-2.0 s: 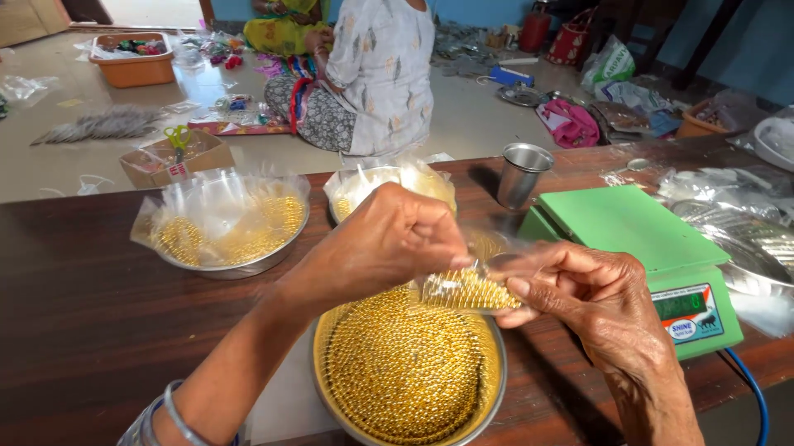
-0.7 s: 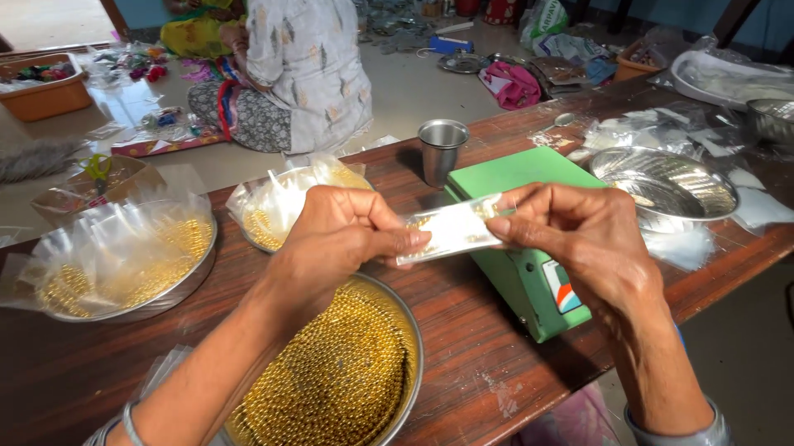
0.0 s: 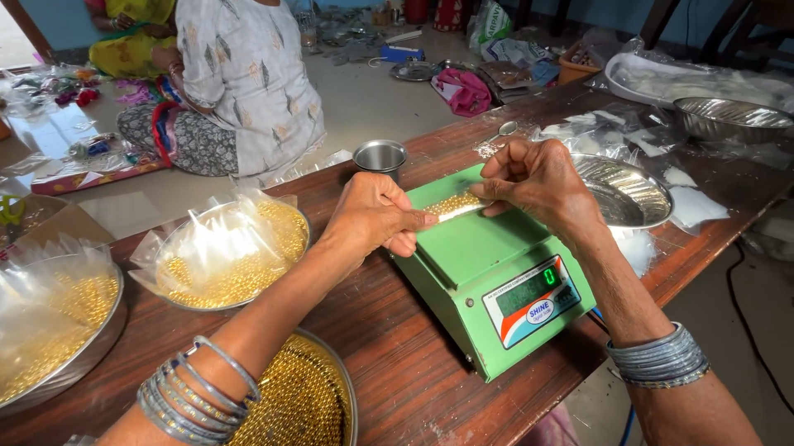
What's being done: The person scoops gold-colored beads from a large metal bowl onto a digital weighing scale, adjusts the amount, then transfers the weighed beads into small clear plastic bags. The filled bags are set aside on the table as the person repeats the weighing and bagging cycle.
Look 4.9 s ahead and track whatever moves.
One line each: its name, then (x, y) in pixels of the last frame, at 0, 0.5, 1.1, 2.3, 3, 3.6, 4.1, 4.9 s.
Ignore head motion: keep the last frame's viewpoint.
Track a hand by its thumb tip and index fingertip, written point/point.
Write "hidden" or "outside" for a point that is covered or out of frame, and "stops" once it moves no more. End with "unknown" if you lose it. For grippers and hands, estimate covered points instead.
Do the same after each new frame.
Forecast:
small clear plastic bag of gold beads: (452, 206) (457, 215) (457, 215) (457, 215) (457, 215) (467, 215) (467, 219) (456, 221)
left hand: (433, 215)/(407, 215) (445, 254)/(421, 221) (428, 270)/(407, 230) (438, 321)/(436, 281) (498, 319)/(473, 242) (484, 263)/(463, 244) (421, 272)/(429, 234) (411, 278)/(434, 249)
right hand: (476, 190)/(488, 183) (511, 200)/(519, 199) (681, 288)/(676, 289) (694, 312)/(688, 312) (660, 316)/(653, 318) (656, 303)/(648, 310) (546, 201)/(542, 205) (521, 235)/(516, 223)

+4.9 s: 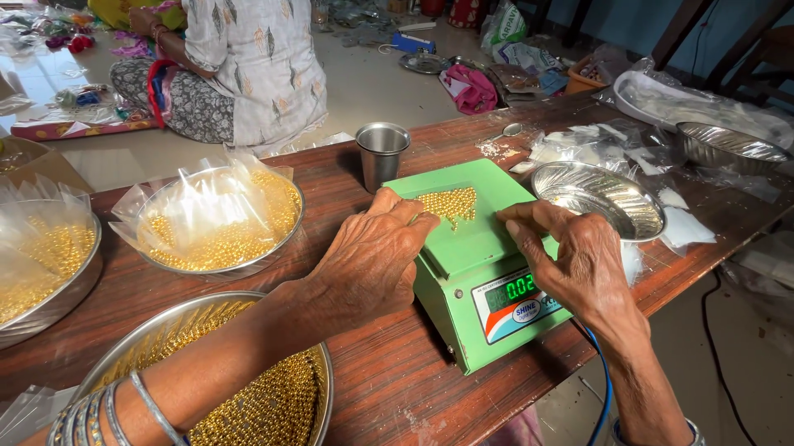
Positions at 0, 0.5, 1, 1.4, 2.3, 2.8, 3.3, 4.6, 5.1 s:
small clear plastic bag of gold beads: (449, 208) (439, 213) (401, 239) (279, 259) (239, 237) (246, 241) (265, 240) hidden hidden
left hand: (398, 258)/(424, 232) (387, 260)/(406, 237) (355, 200)/(340, 186) (232, 200)/(210, 199) (203, 235)/(230, 226) (228, 252)/(225, 240) (222, 232)/(214, 241) unknown
right hand: (512, 228)/(508, 217) (496, 247)/(495, 232) (451, 253)/(466, 196) (303, 253)/(300, 235) (261, 225)/(253, 220) (267, 233)/(258, 221) (302, 239)/(315, 221) outside outside

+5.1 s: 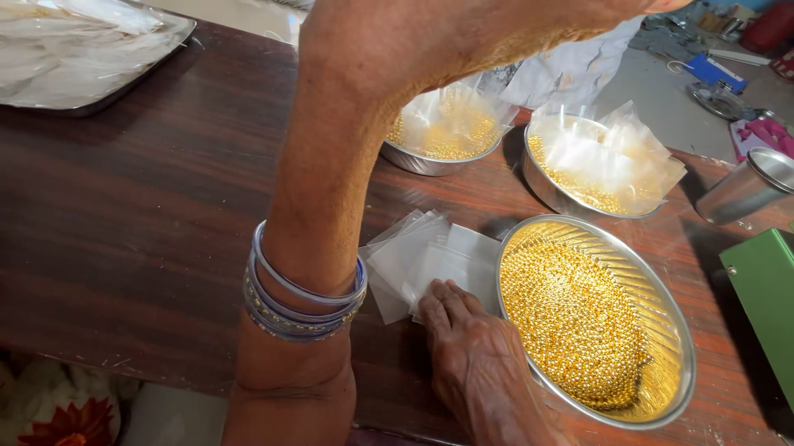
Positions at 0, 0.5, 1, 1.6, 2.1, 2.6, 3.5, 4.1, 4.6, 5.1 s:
small clear plastic bag: (442, 266) (476, 267) (656, 290) (603, 267) (608, 303) hidden hidden hidden hidden hidden
right hand: (441, 334)/(427, 295) (489, 274)/(488, 270) (722, 275)/(709, 272) (663, 314)/(632, 309) (662, 311)/(653, 317) (644, 311)/(651, 292) (695, 291)/(708, 298) (713, 329)/(746, 287) (615, 307)/(633, 290) (623, 308)/(625, 298)

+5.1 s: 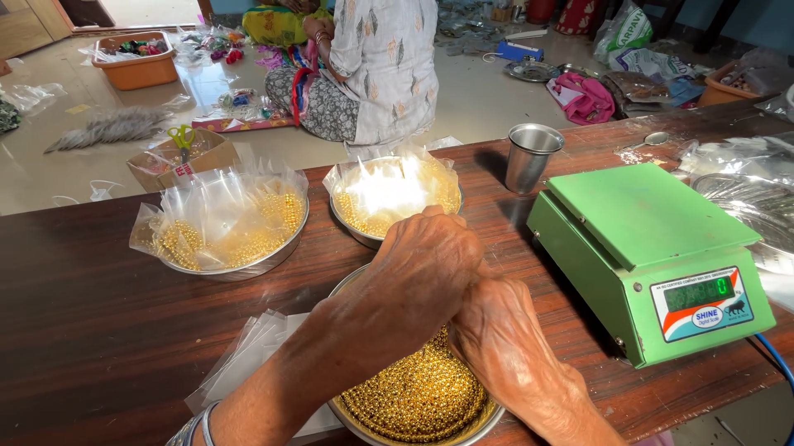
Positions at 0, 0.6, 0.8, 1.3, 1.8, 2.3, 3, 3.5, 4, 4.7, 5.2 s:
small clear plastic bag: hidden hidden hidden hidden (390, 306) (403, 317) (432, 324) (429, 331) (416, 307) (414, 318) (433, 334)
left hand: (456, 282)/(455, 281) (391, 262)/(409, 237) (354, 232)/(352, 214) (357, 237)/(371, 205) (383, 276)/(392, 254) (393, 315)/(392, 295) (400, 334)/(413, 302) (396, 339)/(421, 316) (372, 311)/(405, 274) (382, 312)/(412, 280) (404, 335)/(431, 313)
right hand: (460, 313)/(456, 305) (453, 378)/(454, 316) (429, 408)/(421, 303) (399, 399)/(374, 360) (449, 394)/(424, 310) (444, 346)/(437, 341) (454, 303)/(427, 285) (430, 337)/(410, 323) (464, 372)/(455, 333) (466, 369)/(451, 351) (458, 305)/(435, 295)

